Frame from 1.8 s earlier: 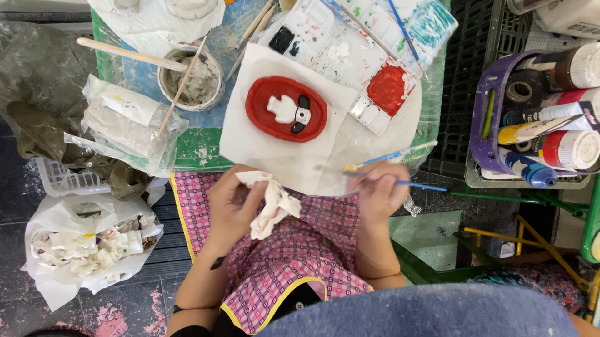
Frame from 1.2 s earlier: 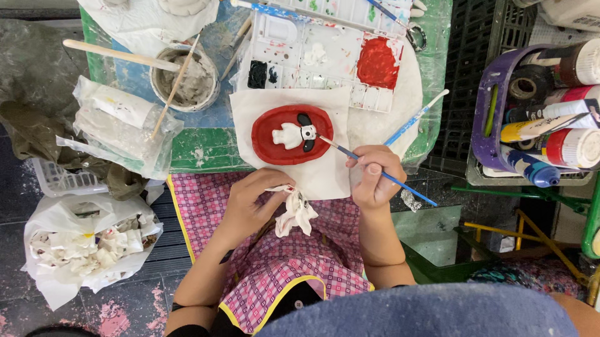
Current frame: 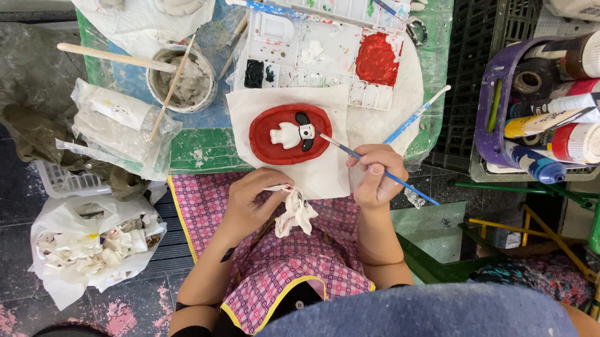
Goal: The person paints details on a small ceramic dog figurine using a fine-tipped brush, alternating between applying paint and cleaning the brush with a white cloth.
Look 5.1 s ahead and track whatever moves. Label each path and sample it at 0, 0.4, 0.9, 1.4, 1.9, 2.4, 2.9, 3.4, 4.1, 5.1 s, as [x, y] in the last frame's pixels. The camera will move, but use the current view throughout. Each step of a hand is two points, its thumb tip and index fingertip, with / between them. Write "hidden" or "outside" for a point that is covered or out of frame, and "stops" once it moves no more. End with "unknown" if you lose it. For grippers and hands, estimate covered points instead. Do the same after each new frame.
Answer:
thin blue paintbrush: [380, 169] [388, 178] [346, 211] [407, 174] [399, 162] [384, 137] [379, 140] [380, 140] [379, 145] [373, 152]
crumpled white cloth: [294, 211] [281, 215] [278, 222] [237, 189] [208, 173] [231, 168] [234, 172] stops
left hand: [287, 192]/[287, 181] [277, 190]/[277, 176] [283, 201]/[282, 195] [218, 175]/[221, 160] [198, 157]/[204, 146] [224, 151]/[222, 141] [227, 154]/[226, 144] stops
right hand: [375, 164]/[367, 156] [399, 175]/[384, 172] [337, 208]/[332, 203] [405, 172]/[405, 167] [395, 155]/[392, 156] [368, 131]/[367, 128] [361, 133]/[364, 131] [362, 133]/[363, 131] [362, 138]/[365, 135] [352, 143]/[355, 137]

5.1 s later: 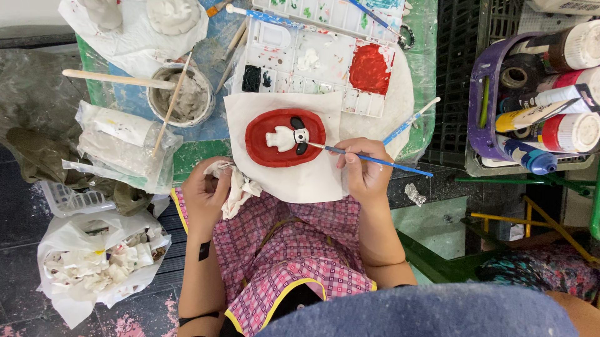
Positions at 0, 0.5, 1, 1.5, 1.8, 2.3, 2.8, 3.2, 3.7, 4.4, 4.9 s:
thin blue paintbrush: [370, 159] [373, 159] [375, 157] [382, 157] [398, 163] [368, 220] [360, 227] [352, 220] [431, 169] [424, 35] [373, 49]
crumpled white cloth: [237, 188] [236, 187] [236, 188] [236, 188] [219, 195] [296, 265] [299, 263] [291, 256] [205, 181] [204, 184] [206, 187]
left hand: [229, 169]/[226, 161] [228, 169]/[226, 161] [228, 169]/[225, 160] [227, 170]/[226, 162] [215, 175]/[208, 165] [299, 238]/[300, 219] [303, 227]/[302, 221] [289, 223]/[289, 217] [207, 160]/[215, 153] [214, 158]/[223, 150] [217, 161]/[223, 152]
right hand: [349, 152]/[352, 146] [354, 152]/[356, 146] [356, 151]/[361, 147] [364, 148]/[368, 144] [390, 158]/[390, 152] [356, 223]/[357, 214] [347, 225]/[351, 222] [348, 219]/[349, 215] [431, 168]/[429, 161] [389, 33]/[395, 34] [365, 28]/[374, 25]

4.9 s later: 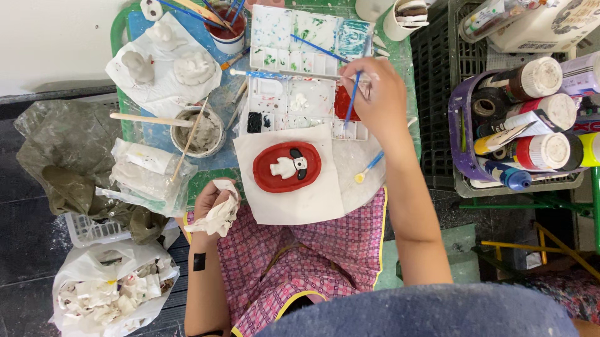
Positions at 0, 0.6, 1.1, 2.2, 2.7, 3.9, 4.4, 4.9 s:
thin blue paintbrush: [354, 92] [383, 83] [387, 124] [385, 186] [356, 191] [350, 200] [357, 198] [357, 201]
crumpled white cloth: [217, 213] [219, 209] [221, 162] stops
paint-spattered blue brush with white tip: [266, 75] [266, 75] [266, 75] [294, 136] [291, 174] [288, 176] [290, 180] [284, 184]
left hand: [227, 190]/[233, 182] [213, 186]/[206, 179] [226, 165]/[211, 145] [283, 150]/[286, 135] [278, 191]/[284, 178] [278, 194]/[280, 180] [282, 198]/[280, 184] [282, 196]/[275, 184]
right hand: [346, 76]/[353, 74] [366, 69]/[358, 65] [377, 117]/[376, 113] [382, 186]/[389, 177] [349, 189]/[357, 183] [341, 191]/[350, 190] [348, 192]/[356, 188] [351, 200]/[360, 194]

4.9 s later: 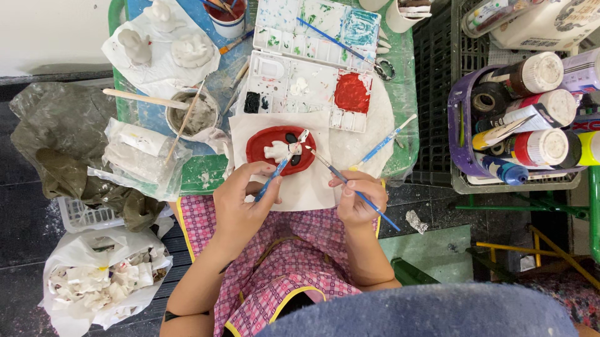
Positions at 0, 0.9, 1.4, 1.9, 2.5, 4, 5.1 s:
thin blue paintbrush: [353, 188] [350, 153] [347, 152] [311, 143] [238, 154] [321, 192] [369, 138]
paint-spattered blue brush with white tip: [280, 168] [285, 177] [284, 178] [165, 164] [160, 181] [247, 186] [235, 183]
left hand: [278, 180]/[271, 168] [281, 186]/[275, 175] [282, 186]/[276, 175] [171, 187]/[161, 179] [163, 202]/[155, 193] [248, 196]/[239, 185] [235, 191]/[224, 184]
right hand: [348, 187]/[357, 181] [322, 151]/[339, 164] [324, 153]/[337, 162] [293, 153]/[300, 152] [232, 146]/[220, 143] [321, 189]/[316, 188] [360, 133]/[357, 129]

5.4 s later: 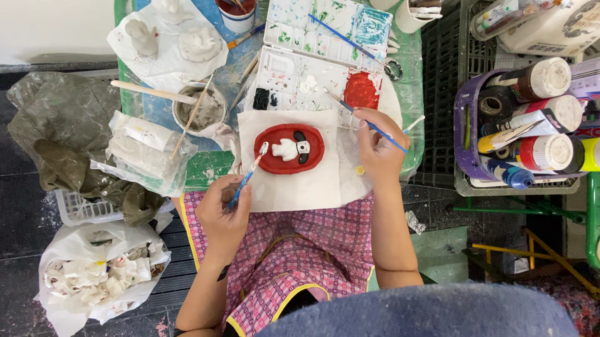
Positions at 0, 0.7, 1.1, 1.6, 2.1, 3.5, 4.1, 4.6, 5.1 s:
thin blue paintbrush: [367, 121] [359, 131] [376, 132] [356, 185] [368, 178] [343, 194] [269, 163] [282, 167] [303, 161]
crumpled white cloth: [225, 139] [225, 139] [225, 139] [225, 139] [225, 139] [194, 165] [222, 188] [227, 197] [265, 209]
paint-spattered blue brush with white tip: [247, 176] [247, 179] [250, 178] [265, 181] [265, 185] [147, 184] [197, 225] [223, 207] [250, 206]
round white turntable: [351, 152] [346, 162] [343, 162] [349, 161] stops
left hand: [246, 186]/[235, 177] [246, 187]/[236, 179] [248, 187]/[238, 179] [262, 188]/[254, 180] [263, 192]/[256, 183] [187, 165]/[171, 175] [206, 224]/[195, 225] [223, 213]/[230, 218] [246, 214]/[245, 221]
right hand: [364, 121]/[360, 113] [359, 134]/[354, 126] [375, 135]/[371, 127] [360, 185]/[361, 180] [370, 178]/[370, 173] [336, 201]/[330, 193] [246, 183]/[265, 177] [256, 199]/[280, 183] [276, 175]/[300, 175]

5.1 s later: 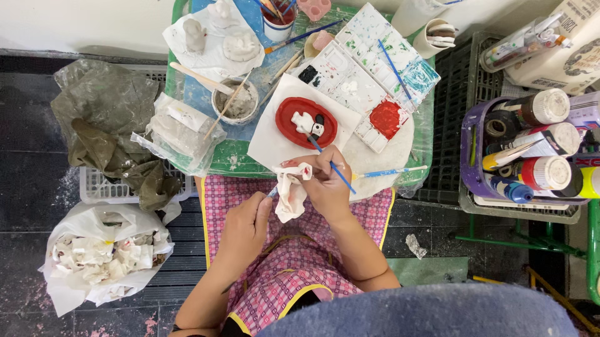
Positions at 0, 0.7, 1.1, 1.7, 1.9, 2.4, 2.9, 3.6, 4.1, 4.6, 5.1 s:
thin blue paintbrush: [325, 156] [341, 164] [380, 159] [364, 179] [369, 180] [372, 174] [491, 172] [454, 117] [468, 191] [406, 184] [417, 177]
crumpled white cloth: [291, 190] [314, 191] [342, 170] [314, 192] [320, 195] [322, 197] [455, 140] [423, 120] [434, 131] stops
paint-spattered blue brush with white tip: [272, 194] [289, 194] [292, 194] [287, 202] [290, 201] [298, 199] [283, 192] [277, 183] [237, 172] [249, 163] [254, 150]
left hand: [268, 200]/[265, 208] [283, 202]/[278, 214] [283, 204]/[283, 223] [288, 207]/[282, 212] [293, 210]/[287, 216] [291, 205]/[285, 216] [279, 202]/[279, 200] [276, 190]/[279, 181] [239, 174]/[234, 161] [254, 157]/[253, 140] [265, 172]/[259, 159]
right hand: [300, 166]/[322, 169] [319, 169]/[337, 175] [354, 155]/[370, 158] [324, 182]/[351, 184] [332, 182]/[357, 185] [337, 182]/[363, 181] [467, 142]/[487, 154] [430, 129]/[441, 118] [474, 163]/[456, 163] [383, 182]/[394, 194] [385, 172]/[396, 185]

